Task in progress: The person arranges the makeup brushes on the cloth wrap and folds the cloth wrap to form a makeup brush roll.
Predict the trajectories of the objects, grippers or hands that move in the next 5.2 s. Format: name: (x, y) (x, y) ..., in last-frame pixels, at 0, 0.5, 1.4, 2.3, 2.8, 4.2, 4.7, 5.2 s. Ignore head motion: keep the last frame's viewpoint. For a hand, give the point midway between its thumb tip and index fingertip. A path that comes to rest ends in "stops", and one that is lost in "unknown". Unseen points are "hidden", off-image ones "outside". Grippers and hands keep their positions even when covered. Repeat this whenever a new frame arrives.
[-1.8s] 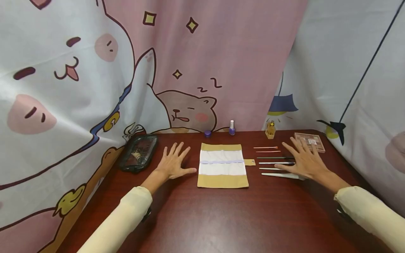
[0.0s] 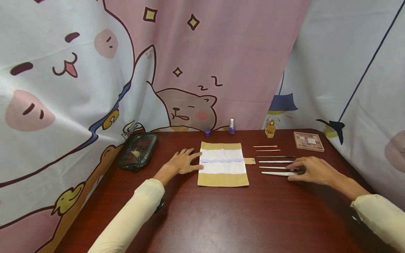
large pale green powder brush: (283, 174) (283, 173) (283, 163) (268, 154) (250, 152) (213, 147) (209, 149) (207, 159)
right hand: (292, 175) (296, 177) (294, 162) (274, 139) (253, 142) (215, 134) (213, 137) (212, 145)

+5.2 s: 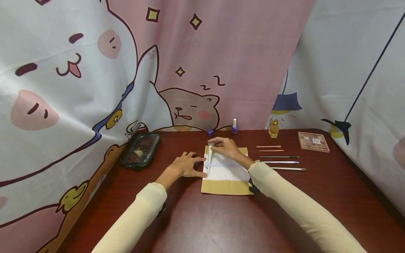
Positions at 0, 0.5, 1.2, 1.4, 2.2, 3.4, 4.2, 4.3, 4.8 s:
large pale green powder brush: (209, 159) (210, 166) stops
right hand: (214, 145) (214, 156) (214, 162) (215, 161) (234, 151) (290, 159) (302, 170) (302, 171) (303, 166)

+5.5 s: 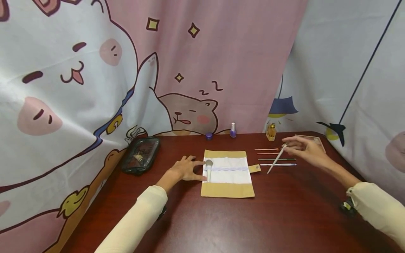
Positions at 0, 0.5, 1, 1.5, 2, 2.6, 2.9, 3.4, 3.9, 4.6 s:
slim pale green makeup brush: (277, 157) (269, 154) (251, 151) (235, 149) (225, 148) (218, 152) (217, 158) (217, 167) (217, 170) (217, 171)
right hand: (290, 146) (276, 136) (257, 136) (239, 135) (230, 136) (222, 140) (222, 145) (221, 155) (221, 161) (226, 160)

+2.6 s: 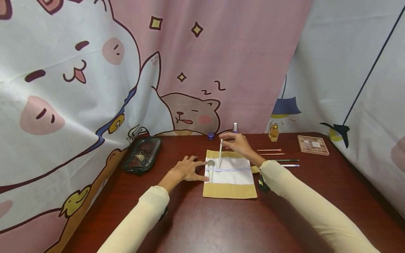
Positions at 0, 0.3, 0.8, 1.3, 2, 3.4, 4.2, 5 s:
slim pale green makeup brush: (220, 153) (219, 159) (219, 167) (219, 171) stops
right hand: (225, 140) (224, 145) (224, 156) (224, 161) (228, 160) (277, 158) (303, 165) (302, 161)

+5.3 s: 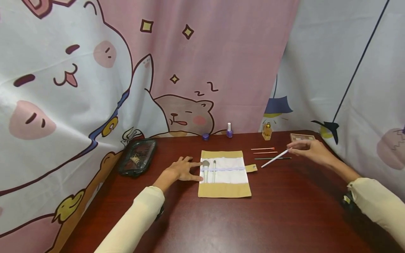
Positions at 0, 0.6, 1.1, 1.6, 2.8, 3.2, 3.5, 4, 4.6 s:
slim lavender-white makeup brush: (276, 157) (270, 150) (250, 148) (233, 149) (222, 157) (222, 165) (222, 170) (222, 173) (222, 173)
right hand: (294, 150) (278, 133) (256, 131) (239, 135) (226, 145) (225, 153) (226, 159) (226, 164) (228, 164)

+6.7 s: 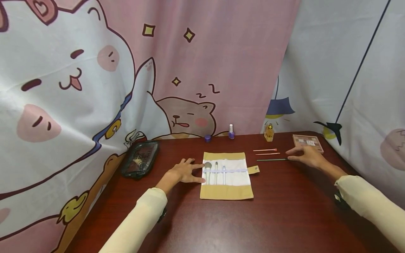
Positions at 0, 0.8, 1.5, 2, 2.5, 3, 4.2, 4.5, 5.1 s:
thin dark green makeup brush: (275, 160) (276, 160) (272, 153) (268, 153) (260, 151) (242, 152) (230, 154) (230, 162) (229, 172)
right hand: (292, 157) (295, 161) (288, 146) (279, 136) (264, 132) (247, 135) (234, 143) (233, 147) (234, 159)

